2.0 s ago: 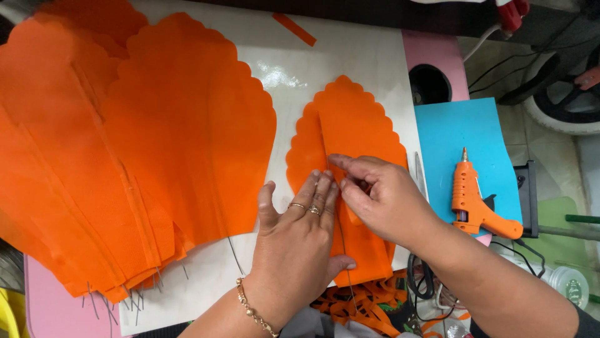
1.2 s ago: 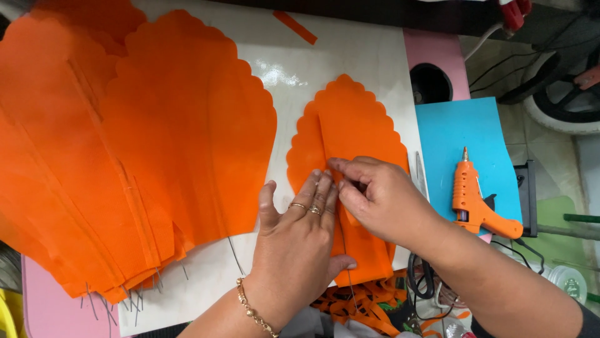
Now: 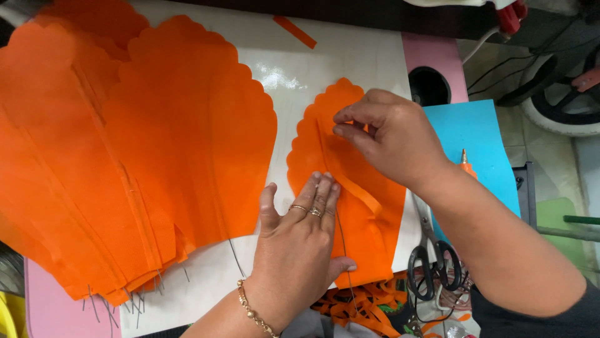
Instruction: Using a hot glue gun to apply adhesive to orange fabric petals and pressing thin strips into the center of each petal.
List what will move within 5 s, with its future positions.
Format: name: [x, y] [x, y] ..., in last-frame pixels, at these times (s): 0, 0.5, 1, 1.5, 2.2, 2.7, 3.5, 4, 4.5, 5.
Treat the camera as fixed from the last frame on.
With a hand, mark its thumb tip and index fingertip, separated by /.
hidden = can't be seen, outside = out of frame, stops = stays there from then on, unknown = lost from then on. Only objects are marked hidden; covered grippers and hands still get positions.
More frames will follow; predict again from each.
right hand: [338, 127]/[337, 121] [321, 137]/[325, 135] [319, 135]/[329, 135] [318, 134]/[331, 133] [323, 121]/[331, 120] [318, 123]/[326, 125] [319, 118]/[324, 120] [319, 115]/[324, 114] [333, 105]/[334, 109] [351, 123]/[322, 118]

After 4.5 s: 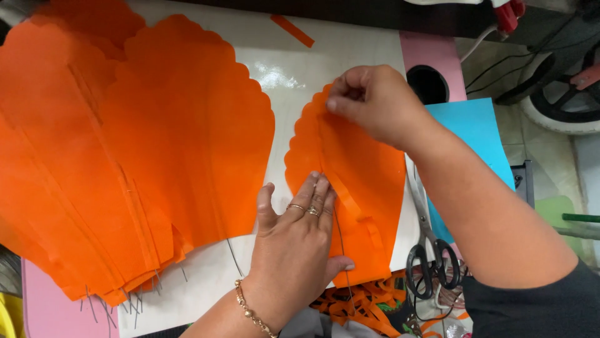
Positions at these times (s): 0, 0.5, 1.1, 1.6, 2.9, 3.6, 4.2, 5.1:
long thin orange fabric strip: [339, 189] [338, 190] [336, 189] [335, 192] [336, 191] [334, 191] [335, 189] [346, 202]
right hand: [331, 104]/[332, 108] [350, 121]/[321, 117] [341, 145]/[323, 140] [348, 160]/[327, 154] [323, 97]/[329, 101] [323, 151]/[336, 141] [330, 116]/[345, 129] [387, 263]/[378, 210]

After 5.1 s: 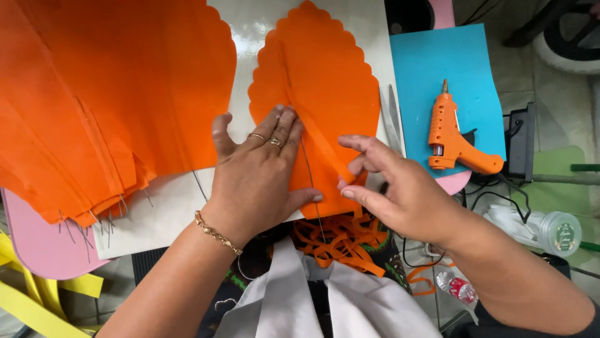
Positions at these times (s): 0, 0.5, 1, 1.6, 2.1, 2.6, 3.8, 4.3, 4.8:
orange hot glue gun: [450, 139] [450, 139] [450, 139] [450, 139] [450, 139] [450, 139] [546, 101] [402, 112] [403, 113]
long thin orange fabric strip: [323, 146] [332, 16] [335, 40] [338, 61] stops
left hand: [322, 195]/[296, 122] [319, 197]/[298, 117] [315, 198]/[295, 119] [315, 195]/[296, 118] [315, 194]/[297, 118] [315, 205]/[300, 121] [321, 209]/[298, 120] [322, 211]/[298, 120] [327, 206]/[312, 174]
right hand: [346, 192]/[341, 141] [344, 4]/[356, 24] [325, 62]/[319, 45] [308, 252]/[319, 232] [327, 240]/[327, 236] [469, 167]/[488, 123] [571, 161]/[511, 79] [415, 143]/[402, 113] [416, 136]/[404, 111]

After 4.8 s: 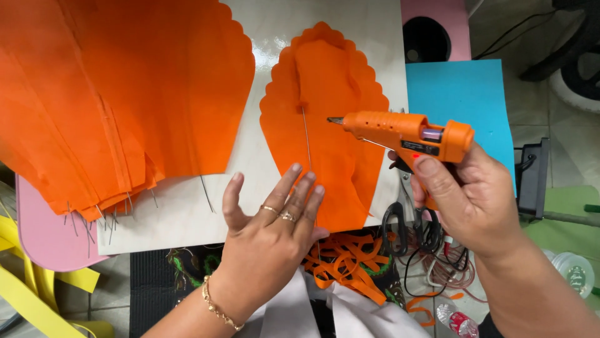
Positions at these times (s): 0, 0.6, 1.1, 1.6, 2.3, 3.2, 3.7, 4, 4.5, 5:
orange hot glue gun: [414, 139] [377, 126] [404, 128] [420, 141] [387, 132] [386, 143] [360, 119] [357, 116] [378, 131] [385, 128]
left hand: [331, 225]/[319, 191] [322, 225]/[315, 188] [310, 203]/[310, 166] [320, 214]/[312, 159] [321, 214]/[310, 154] [312, 208]/[309, 156] [311, 205]/[309, 154] [310, 206]/[308, 153] [287, 157]/[287, 144] [296, 99]/[298, 104]
right hand: [426, 164]/[415, 138] [388, 150]/[385, 125] [414, 152]/[411, 134] [432, 163]/[432, 151] [398, 157]/[394, 126] [394, 171]/[393, 146] [370, 144]/[378, 131] [366, 141]/[371, 125] [388, 157]/[390, 128] [395, 154]/[396, 126]

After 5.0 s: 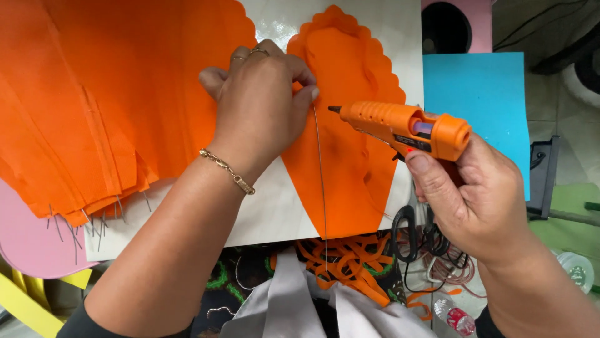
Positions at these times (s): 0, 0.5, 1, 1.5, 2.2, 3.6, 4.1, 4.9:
orange hot glue gun: [409, 130] [384, 122] [378, 117] [376, 115] [376, 118] [383, 132] stops
left hand: [306, 93]/[309, 98] [292, 75]/[301, 87] [291, 75]/[300, 86] [293, 75]/[299, 85] [293, 75]/[299, 85] [287, 201]/[309, 196] [300, 225]/[316, 214] [299, 221]/[323, 215]
right hand: [419, 159]/[420, 128] [396, 152]/[400, 116] [391, 147]/[395, 113] [388, 144]/[391, 112] [389, 146]/[393, 112] [394, 160]/[399, 126] [395, 164]/[398, 130] [394, 161]/[399, 134]

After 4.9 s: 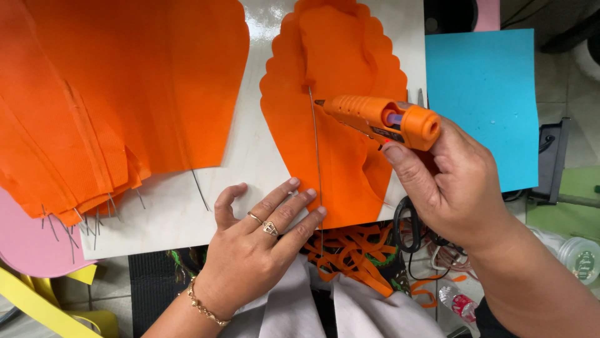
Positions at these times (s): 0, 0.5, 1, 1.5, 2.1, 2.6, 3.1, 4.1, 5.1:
orange hot glue gun: [385, 122] [386, 119] [386, 119] [383, 117] [378, 108] [378, 118] [382, 122] [382, 110] [381, 124]
left hand: [298, 217]/[323, 210] [299, 215]/[322, 207] [299, 218]/[324, 209] [300, 218]/[323, 209] [298, 218]/[324, 208] [311, 222]/[323, 210] [307, 220]/[324, 208] stops
right hand: [395, 151]/[401, 123] [397, 149]/[403, 118] [396, 149]/[400, 115] [395, 148]/[399, 114] [388, 138]/[395, 113] [389, 147]/[396, 121] [393, 153]/[402, 124] [390, 141]/[400, 118] [391, 154]/[401, 126]

